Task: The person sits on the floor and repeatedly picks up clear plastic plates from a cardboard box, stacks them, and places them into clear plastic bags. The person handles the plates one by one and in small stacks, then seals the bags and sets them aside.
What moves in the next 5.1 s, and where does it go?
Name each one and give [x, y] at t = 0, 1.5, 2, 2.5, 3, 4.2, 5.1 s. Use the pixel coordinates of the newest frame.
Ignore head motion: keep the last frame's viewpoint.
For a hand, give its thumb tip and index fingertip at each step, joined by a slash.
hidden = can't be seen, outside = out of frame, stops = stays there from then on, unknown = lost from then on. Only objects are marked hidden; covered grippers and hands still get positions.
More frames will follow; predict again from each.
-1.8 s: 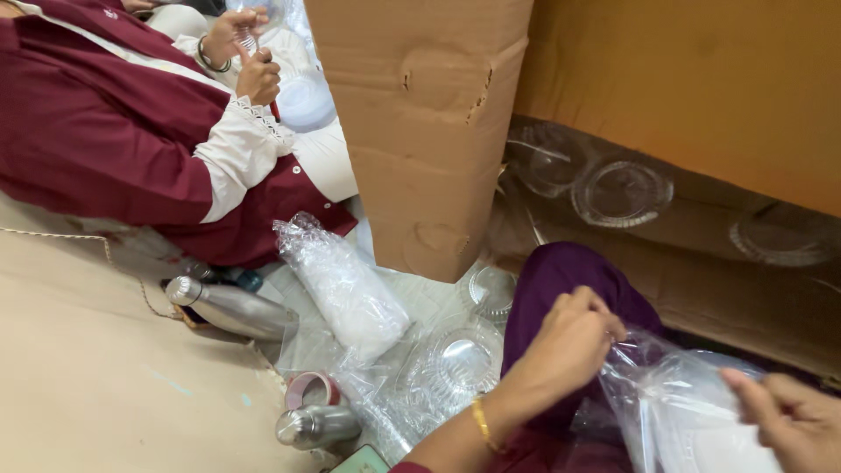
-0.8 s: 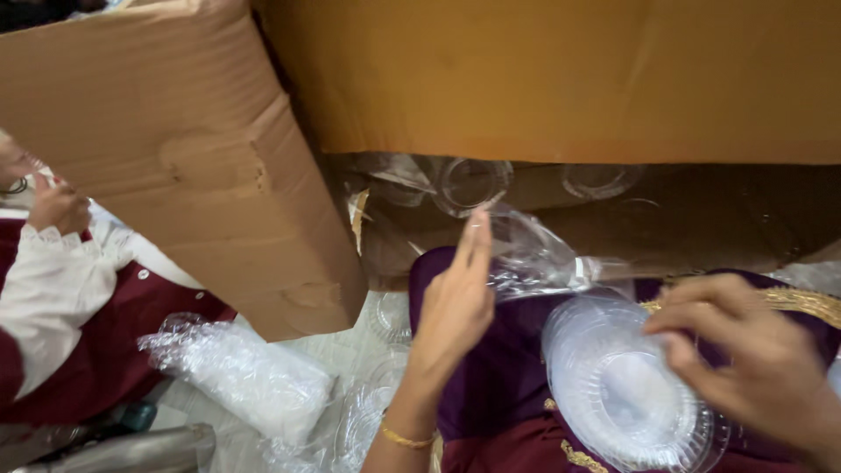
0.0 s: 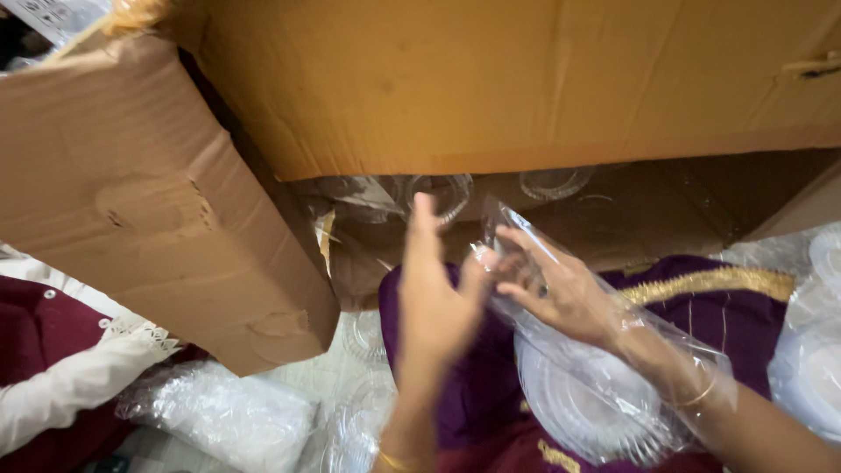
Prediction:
clear plastic bag: [591, 322] [440, 319] stops
stack of clear plastic plates: hidden [541, 421] [529, 417] [563, 417] [536, 412] [521, 408] [527, 322]
left hand: [506, 268]/[488, 223] [512, 351]/[530, 326] [478, 352]/[501, 312] [515, 354]/[533, 322] [483, 340]/[513, 322] [485, 355]/[491, 322] [429, 328]/[430, 292]
right hand: [506, 281]/[509, 260] [710, 355]/[709, 337] [650, 363]/[667, 319] [619, 365]/[628, 333] [746, 343]/[744, 332] [611, 349]/[624, 299] [590, 330]/[584, 308]

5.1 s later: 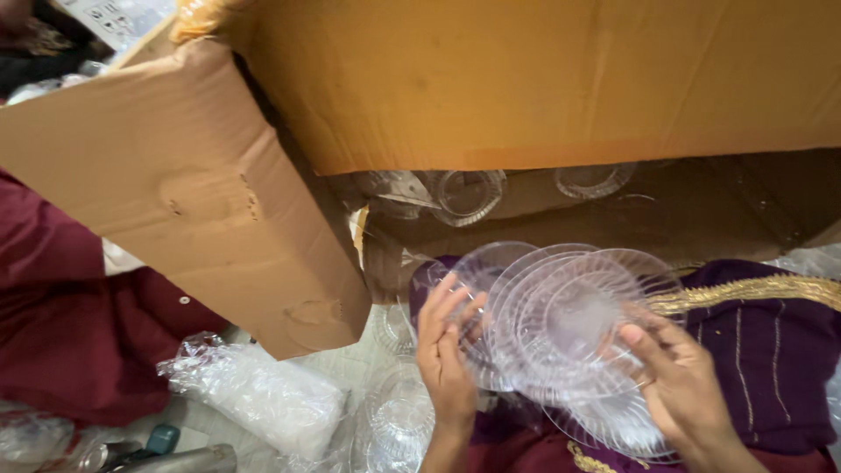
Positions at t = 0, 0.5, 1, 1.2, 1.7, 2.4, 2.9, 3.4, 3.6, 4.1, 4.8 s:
stack of clear plastic plates: [559, 322] [553, 293] [548, 309] [552, 309] [557, 302] [527, 434] [546, 437] [417, 444] [473, 430] [552, 442] [553, 443]
left hand: [459, 323]/[461, 288] [442, 325]/[425, 287] [445, 312]/[434, 279] [455, 311]/[436, 281] [435, 316]/[432, 282] [499, 382]/[527, 352] [515, 390]/[546, 357] [358, 404]/[375, 355] [423, 393]/[444, 350] [520, 346]/[560, 339] [527, 369]/[561, 355]
right hand: [626, 333]/[620, 310] [623, 308]/[615, 289] [617, 314]/[608, 295] [621, 313]/[611, 293] [636, 304]/[640, 283] [660, 369]/[674, 328] [658, 336]/[660, 315] [644, 332]/[644, 332] [636, 353]/[651, 317] [692, 366]/[685, 339] [651, 365]/[663, 332]

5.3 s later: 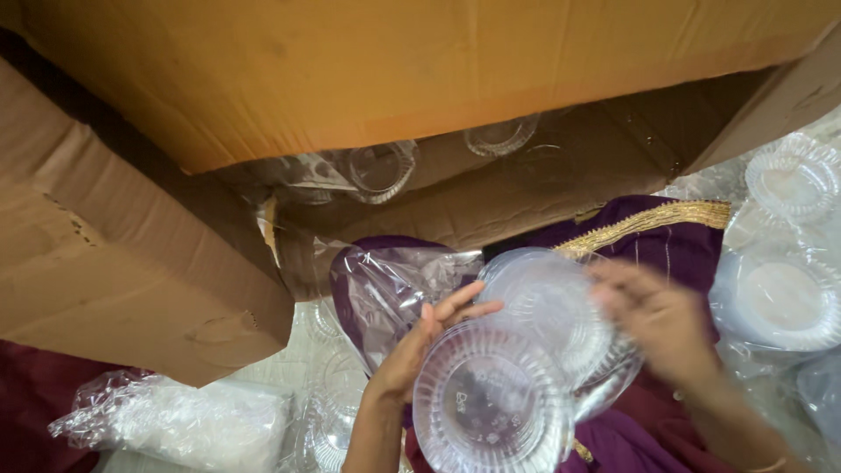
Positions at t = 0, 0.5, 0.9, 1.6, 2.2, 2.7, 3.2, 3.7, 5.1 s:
stack of clear plastic plates: [491, 401] [492, 401] [501, 401] [498, 399] [502, 401] [497, 403] [492, 400] [499, 405] [509, 395]
left hand: [432, 309]/[480, 290] [424, 303]/[481, 298] [428, 303]/[495, 303] [436, 309]/[492, 292] [429, 301]/[491, 289] [427, 297]/[480, 293] [425, 294]/[478, 306] [458, 325]/[488, 307] [443, 307]/[494, 270]
right hand: [605, 296]/[598, 275] [641, 279]/[638, 259] [565, 346]/[546, 322] [606, 303]/[593, 283] [613, 298]/[606, 279] [659, 254]/[661, 239] [613, 261]/[619, 238] [570, 289]/[582, 249] [624, 274]/[609, 256]

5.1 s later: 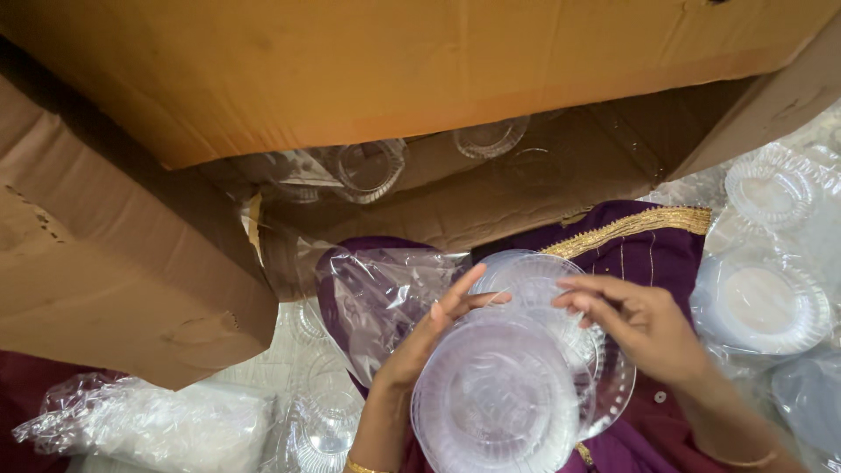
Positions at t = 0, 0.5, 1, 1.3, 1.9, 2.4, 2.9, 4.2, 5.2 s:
stack of clear plastic plates: [495, 397] [496, 402] [497, 398] [495, 402] [488, 400] [498, 390] [503, 389] [499, 391] [504, 380]
left hand: [431, 309]/[482, 272] [461, 326]/[493, 315] [440, 312]/[492, 286] [438, 309]/[473, 315] [429, 313]/[476, 316] [439, 310]/[489, 296] [436, 311]/[485, 301] [442, 319]/[485, 297] [443, 316]/[488, 293]
right hand: [610, 276]/[595, 259] [557, 285]/[565, 254] [601, 292]/[585, 275] [576, 268]/[588, 239] [562, 278]/[571, 247] [568, 292]/[564, 265] [707, 233]/[713, 224] [662, 260]/[666, 241] [556, 316]/[547, 295]

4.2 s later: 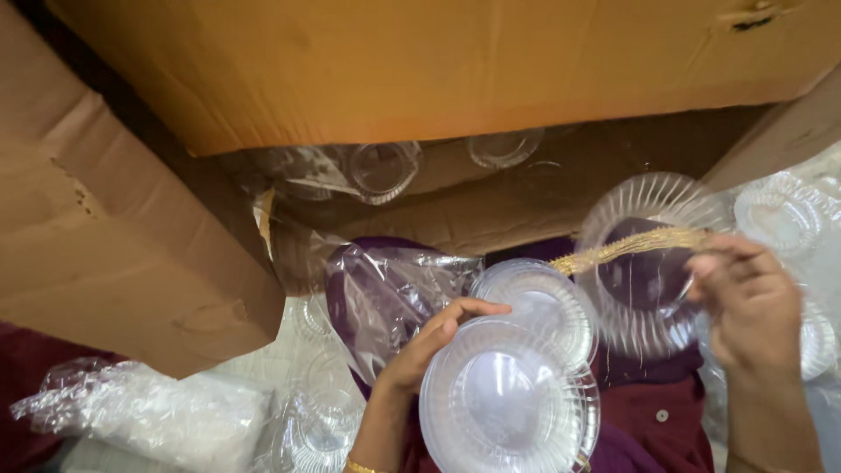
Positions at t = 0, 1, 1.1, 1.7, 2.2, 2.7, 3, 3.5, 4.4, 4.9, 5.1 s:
stack of clear plastic plates: [506, 397] [509, 387] [510, 390] [507, 379] [512, 379] [518, 385] [521, 386] [527, 383] [516, 381] [642, 298] [719, 281]
clear plastic plate: hidden hidden hidden [550, 317] [642, 247] hidden hidden hidden hidden hidden hidden
left hand: [454, 322]/[494, 303] [454, 319]/[497, 300] [457, 323]/[497, 315] [457, 330]/[496, 313] [451, 319]/[491, 294] [443, 319]/[490, 307] [446, 316]/[498, 285] [441, 319]/[492, 292] [449, 355]/[475, 304] [595, 293]/[550, 210] [681, 327]/[626, 208]
right hand: [670, 277]/[675, 258] [563, 327]/[555, 305] [566, 296]/[562, 280] [553, 280]/[548, 265] [674, 246]/[667, 239] [641, 256]/[642, 247] [625, 293]/[611, 276] [697, 243]/[695, 236] [564, 392]/[538, 341] [682, 324]/[669, 285] [759, 318]/[747, 278]

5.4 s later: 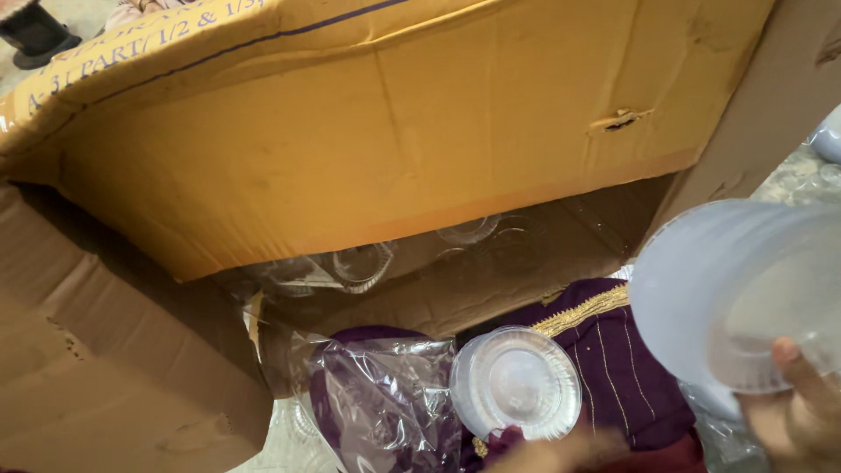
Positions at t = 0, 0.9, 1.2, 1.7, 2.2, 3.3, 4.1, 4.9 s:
stack of clear plastic plates: [742, 296] [663, 392] [651, 371] [568, 407] [582, 397] [544, 448] [566, 461] [601, 446]
clear plastic plate: hidden hidden hidden hidden hidden hidden [528, 391] [495, 367]
left hand: outside/[574, 335] [615, 383]/[615, 335] [598, 376]/[595, 325] [553, 425]/[508, 346] [570, 469]/[494, 372] [499, 414]/[484, 367] [461, 420]/[444, 374] [446, 398]/[429, 362]
right hand: [782, 348]/[758, 330] [688, 416]/[705, 356] [664, 391]/[693, 333] [597, 385]/[571, 371] [603, 404]/[587, 346] [575, 426]/[559, 359] [614, 450]/[599, 389] [647, 452]/[622, 414]

